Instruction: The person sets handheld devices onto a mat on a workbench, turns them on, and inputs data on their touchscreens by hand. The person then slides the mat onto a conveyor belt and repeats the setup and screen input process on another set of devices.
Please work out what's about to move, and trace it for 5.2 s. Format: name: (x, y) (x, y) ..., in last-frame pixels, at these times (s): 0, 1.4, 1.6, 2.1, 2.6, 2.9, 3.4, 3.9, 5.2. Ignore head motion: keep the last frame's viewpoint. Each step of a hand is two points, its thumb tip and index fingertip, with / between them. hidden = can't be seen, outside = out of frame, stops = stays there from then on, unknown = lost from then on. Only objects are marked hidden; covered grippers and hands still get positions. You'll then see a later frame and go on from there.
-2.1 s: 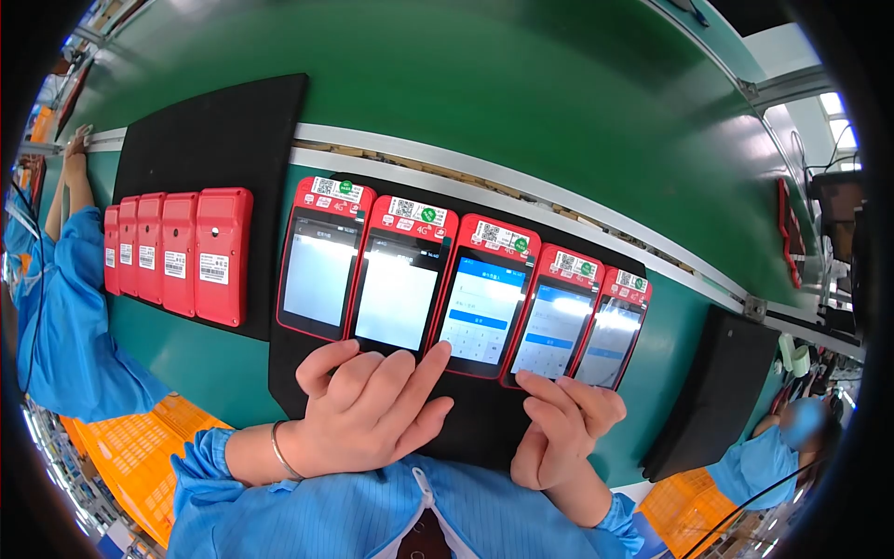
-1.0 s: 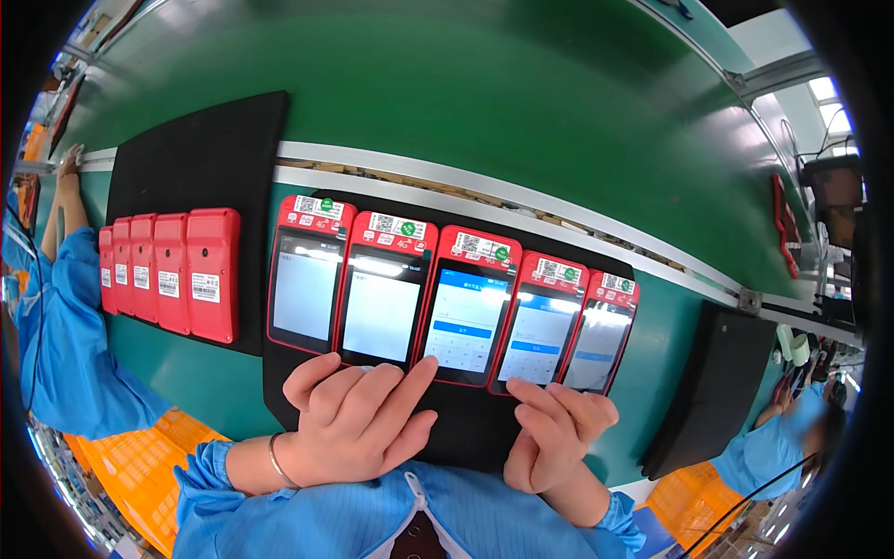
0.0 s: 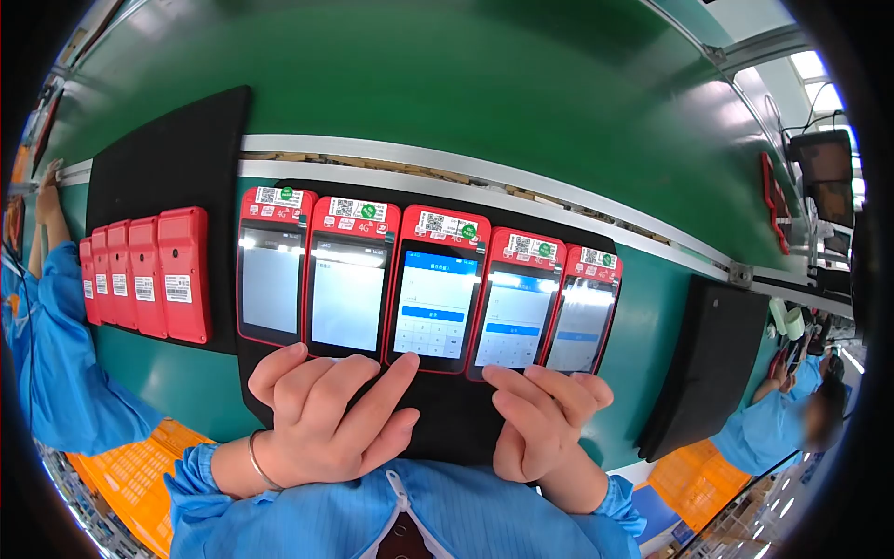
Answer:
left hand: (400, 414)/(395, 368) (425, 391)/(414, 331) (417, 386)/(404, 324) (422, 366)/(412, 300) (404, 390)/(388, 329) (410, 399)/(392, 341) (412, 403)/(393, 347) (409, 420)/(388, 358) unknown
right hand: (511, 413)/(491, 384) (560, 385)/(552, 335) (564, 370)/(551, 316) (555, 370)/(543, 312) (558, 369)/(545, 313) (571, 369)/(564, 309) (541, 364)/(520, 304) (553, 368)/(539, 307) (600, 370)/(592, 331)

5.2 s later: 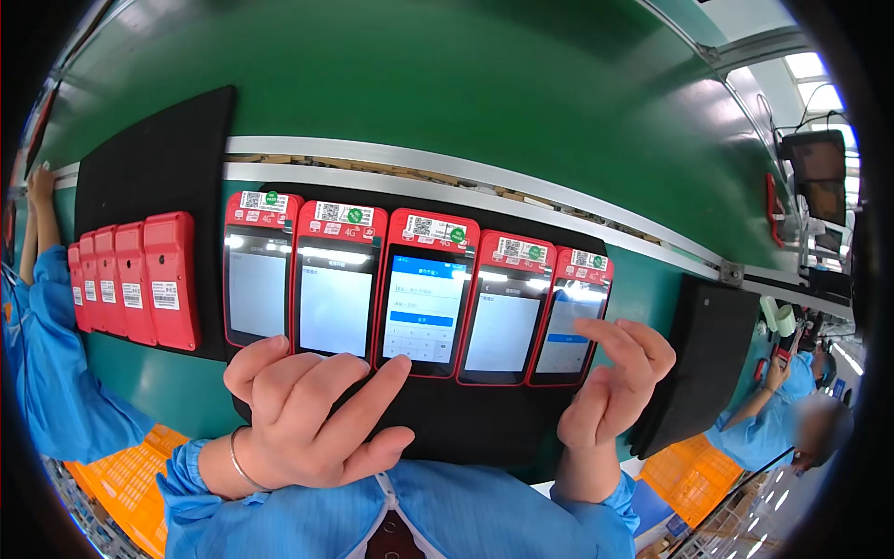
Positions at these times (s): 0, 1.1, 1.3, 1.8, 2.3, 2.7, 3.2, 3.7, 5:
right hand: (591, 372)/(582, 334) (564, 409)/(559, 396) (559, 410)/(551, 392) (563, 408)/(555, 394) (564, 409)/(557, 391) (560, 409)/(554, 387) (561, 408)/(552, 387) (581, 387)/(587, 361) (589, 361)/(593, 323)

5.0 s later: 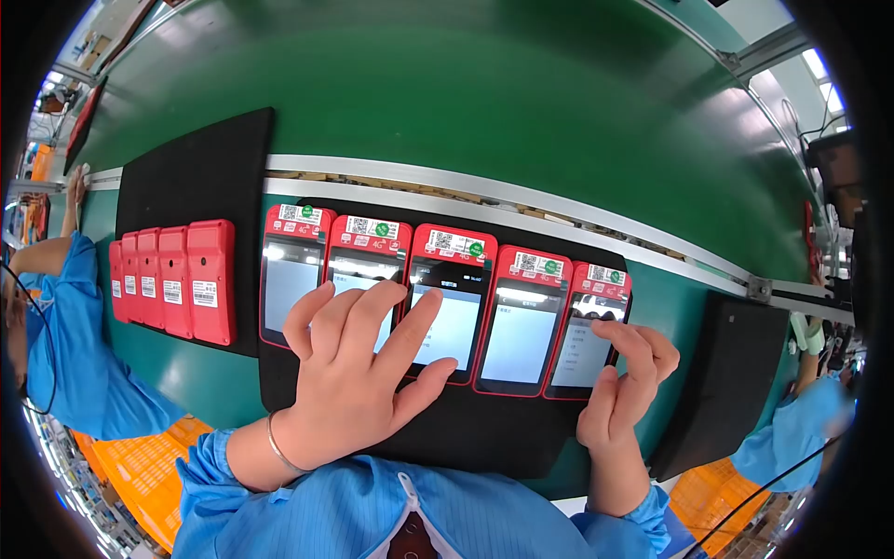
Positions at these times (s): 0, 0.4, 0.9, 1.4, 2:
red handheld terminal: (295, 273) (295, 273) (295, 273) (294, 225) outside
red handheld terminal: (365, 277) (365, 277) (365, 277) (381, 251) outside
red handheld terminal: (448, 303) (448, 303) (448, 303) (475, 271) (536, 6)
red handheld terminal: (522, 321) (522, 321) (522, 321) (567, 288) (614, 40)
red handheld terminal: (588, 330) (588, 330) (588, 330) (645, 288) (673, 80)
black foam mat: (454, 397) (454, 397) (454, 397) (457, 364) (630, 360)
left hand: (434, 368)/(426, 306) (330, 383)/(314, 333) (276, 413)/(250, 368) (279, 349)/(263, 297) (336, 419)/(343, 373)
right hand: (605, 376)/(608, 337) (630, 385)/(648, 344) (608, 415)/(626, 374) (673, 310)/(664, 287) (755, 390)/(760, 365)

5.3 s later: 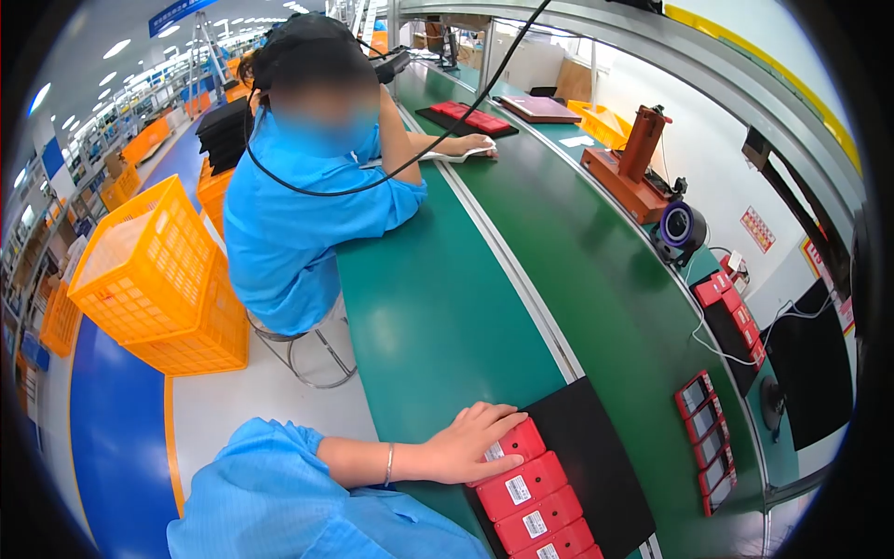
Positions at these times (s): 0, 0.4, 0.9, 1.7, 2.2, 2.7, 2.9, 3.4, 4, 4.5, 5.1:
red handheld terminal: (506, 447) (506, 447) (506, 447) (501, 443) (531, 402) (583, 416) (590, 412) (582, 409) (580, 407) (582, 409) (571, 408)
red handheld terminal: (587, 555) hidden hidden outside (621, 555) (610, 475) (620, 464) (607, 436) (605, 434) (607, 434) (602, 440)

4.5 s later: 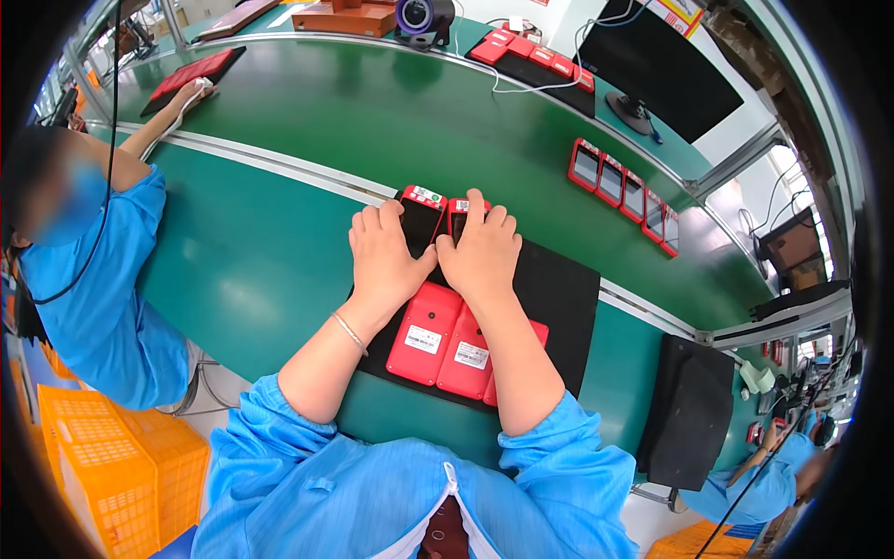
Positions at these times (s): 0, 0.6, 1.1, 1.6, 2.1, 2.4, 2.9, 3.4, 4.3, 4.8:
red handheld terminal: (423, 334) (427, 332) (405, 291) (535, 263) (534, 265) (512, 262) (521, 253) (515, 252) (500, 267) (500, 267)
red handheld terminal: (469, 351) (469, 347) (557, 308) (573, 312) (576, 298) (558, 279) (559, 269) (555, 265) (552, 286) (552, 286)
red handheld terminal: (514, 363) (514, 363) (514, 363) (514, 363) (514, 363) (514, 363) (514, 363) (514, 363) (514, 363) (562, 381)
left hand: (429, 245)/(399, 210) (432, 387)/(448, 318) (387, 331)/(385, 279) (526, 278)/(523, 239) (532, 296)/(509, 260) (516, 290)/(484, 256) (529, 286)/(492, 258) (525, 290)/(485, 258) (500, 292)/(476, 251) (456, 279)/(462, 245)
right hand: (449, 242)/(475, 194) (453, 397)/(460, 316) (599, 305)/(597, 291) (566, 331)/(585, 293) (563, 312)/(589, 274) (539, 289)/(567, 251) (544, 286)/(572, 247) (548, 285)/(566, 242) (510, 347)/(566, 290) (555, 401)/(566, 365)

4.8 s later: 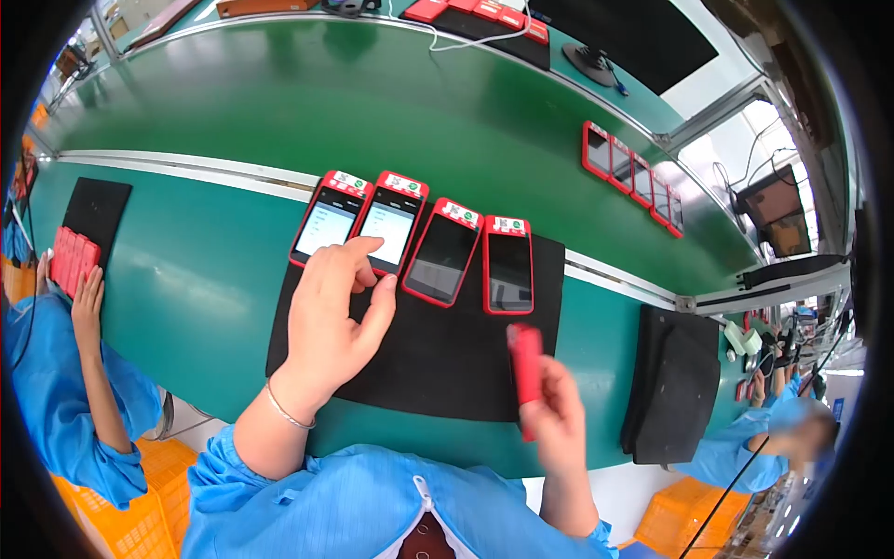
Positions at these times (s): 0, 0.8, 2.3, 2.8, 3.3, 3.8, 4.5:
red handheld terminal: (527, 377) (567, 292) hidden (562, 268) (564, 271) (562, 273) (530, 282)
left hand: (381, 282)/(380, 242) (300, 233)/(294, 211) unknown
right hand: (519, 406)/(530, 360) (549, 305)/(592, 264) (537, 277)/(578, 237) (536, 274)/(575, 240) (549, 282)/(575, 244) (541, 283)/(575, 246) (562, 288)/(575, 262)

